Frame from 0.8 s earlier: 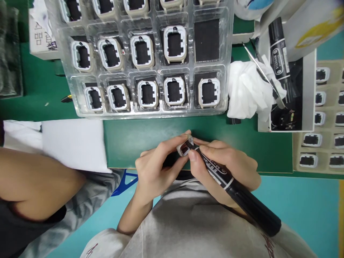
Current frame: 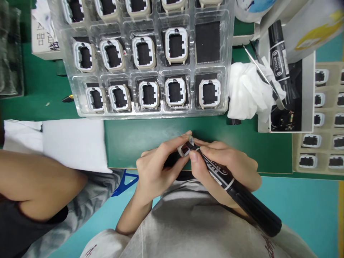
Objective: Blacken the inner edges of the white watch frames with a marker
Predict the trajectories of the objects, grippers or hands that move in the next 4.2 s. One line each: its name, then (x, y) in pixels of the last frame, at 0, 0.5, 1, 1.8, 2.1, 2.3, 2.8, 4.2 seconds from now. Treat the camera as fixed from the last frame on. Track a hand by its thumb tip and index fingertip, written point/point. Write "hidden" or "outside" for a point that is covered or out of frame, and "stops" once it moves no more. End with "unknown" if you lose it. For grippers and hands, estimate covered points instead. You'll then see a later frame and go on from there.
white watch frame: (186, 147) (183, 148) (180, 149) (180, 149) (181, 150) (180, 150) (185, 150) (178, 150)
uncapped black marker: (234, 188) (248, 191) (245, 194) (243, 197) (248, 194) (254, 194) (244, 192) (231, 205)
left hand: (190, 152)/(191, 139) (201, 173)/(187, 135) (200, 173)/(183, 141) (199, 174)/(183, 141) (198, 176)/(185, 139) (197, 173)/(185, 138) (201, 175)/(191, 136) (187, 168)/(186, 132)
right hand: (190, 150)/(191, 155) (192, 165)/(193, 174) (194, 171)/(204, 169) (197, 168)/(204, 166) (201, 167)/(212, 159) (202, 172)/(213, 158) (199, 163)/(204, 166) (184, 180)/(198, 191)

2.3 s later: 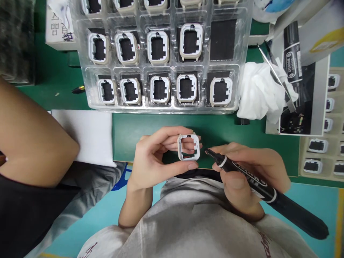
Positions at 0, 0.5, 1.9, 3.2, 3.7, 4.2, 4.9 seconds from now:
white watch frame: (189, 146) (193, 147) (186, 146) (189, 139) (188, 141) (189, 144) (190, 144)
uncapped black marker: (266, 191) (254, 190) (240, 203) (253, 177) (248, 181) (245, 177) (243, 175)
left hand: (204, 170)/(194, 135) (208, 172)/(200, 133) (195, 164)/(196, 129) (206, 158)/(193, 129) (207, 162)/(191, 131) (206, 165)/(194, 134) (202, 158)/(197, 136)
right hand: (211, 169)/(224, 155) (207, 161)/(214, 162) (191, 176)/(206, 187) (199, 164)/(212, 149) (205, 159)/(211, 153) (197, 160)/(210, 155) (197, 156)/(209, 154)

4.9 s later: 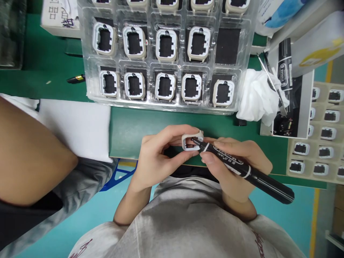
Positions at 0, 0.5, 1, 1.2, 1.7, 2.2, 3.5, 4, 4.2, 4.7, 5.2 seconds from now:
uncapped black marker: (243, 169) (245, 168) (246, 167) (246, 167) (246, 172) (247, 171) hidden hidden hidden (244, 183) (246, 186)
left hand: (203, 155)/(200, 133) (201, 152)/(201, 134) (201, 152)/(200, 134) (200, 150)/(201, 133) (198, 148)/(201, 133) (198, 147)/(201, 132) (205, 155)/(197, 133) (201, 151)/(201, 132) (199, 150)/(200, 133) (207, 160)/(201, 131) (209, 165)/(200, 131)

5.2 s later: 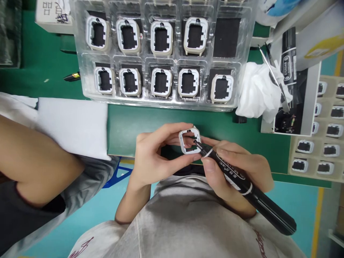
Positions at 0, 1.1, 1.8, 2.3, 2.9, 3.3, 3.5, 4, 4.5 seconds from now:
white watch frame: (190, 140) (191, 141) (189, 138) (188, 138) (172, 161) (183, 155) (187, 149) (181, 146) (191, 145)
uncapped black marker: (244, 186) (247, 190) (241, 184) (239, 184) (221, 172) (191, 134) (182, 127) (168, 134) (175, 137)
crumpled white wiping cloth: (258, 92) (258, 92) (258, 92) (258, 92) (258, 92) (258, 92) (258, 92) (258, 92) (250, 90)
left hand: (207, 163)/(197, 128) (205, 164)/(198, 127) (200, 151)/(197, 123) (195, 145)/(195, 127) (182, 190)/(180, 139) (188, 184)/(184, 132) (194, 173)/(187, 127) (194, 167)/(183, 125) (201, 162)/(190, 126)
right hand: (201, 161)/(211, 161) (201, 161)/(217, 158) (197, 156)/(209, 152) (195, 156)/(206, 155) (204, 146)/(219, 131) (191, 147)/(187, 121) (183, 146)/(188, 126) (223, 144)/(219, 142) (248, 105)/(246, 90)

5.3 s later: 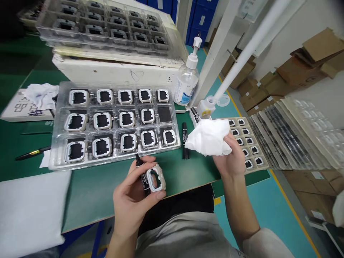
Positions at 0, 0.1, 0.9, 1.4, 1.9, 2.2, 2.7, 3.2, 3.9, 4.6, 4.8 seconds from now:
white watch frame: (156, 179) (155, 179) (158, 188) (157, 200) (158, 179) (159, 174) (163, 171) (162, 170) stops
uncapped black marker: (144, 177) (143, 175) (147, 173) (151, 174) (144, 179) (143, 178) (148, 175) (147, 173) (147, 170) (145, 173) (144, 173)
crumpled white wiping cloth: (209, 138) (211, 139) (186, 163) (178, 170) (193, 168) (195, 170) (188, 174) (180, 172) (179, 172) (186, 172) (184, 174)
left hand: (165, 188)/(153, 166) (164, 189)/(151, 167) (166, 209)/(156, 172) (163, 229)/(160, 181) (172, 190)/(156, 166) (172, 178)/(159, 162) (170, 174)/(164, 163) (166, 175)/(164, 162) (166, 172)/(166, 161) (170, 175)/(163, 161) (172, 175)/(162, 162)
right hand: (222, 133)/(210, 126) (226, 134)/(211, 122) (186, 166)/(189, 163) (170, 176)/(169, 163) (188, 159)/(186, 153) (188, 160)/(185, 162) (178, 166)/(173, 166) (166, 168)/(162, 169) (166, 167)/(161, 171) (174, 163)/(175, 164) (175, 164)/(178, 162)

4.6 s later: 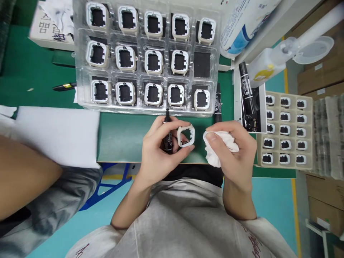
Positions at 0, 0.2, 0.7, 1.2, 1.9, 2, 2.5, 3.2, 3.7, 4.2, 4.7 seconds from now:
crumpled white wiping cloth: (219, 147) (216, 149) (216, 152) (217, 150) (211, 145) (211, 145) (210, 145) (214, 147) (207, 150) stops
left hand: (193, 144)/(190, 127) (196, 145)/(189, 128) (195, 146)/(188, 128) (200, 146)/(189, 127) (189, 137)/(190, 126) (189, 137)/(190, 126) (187, 138)/(190, 126) (192, 139)/(190, 126) stops
right hand: (205, 133)/(205, 134) (208, 134)/(207, 133) (217, 132)/(218, 134) (203, 138)/(210, 135) (198, 133)/(196, 136) (198, 133)/(196, 135) (196, 132)/(194, 135) (200, 137)/(199, 134) (198, 133)/(193, 138) (197, 134)/(191, 136) (198, 134)/(193, 140)

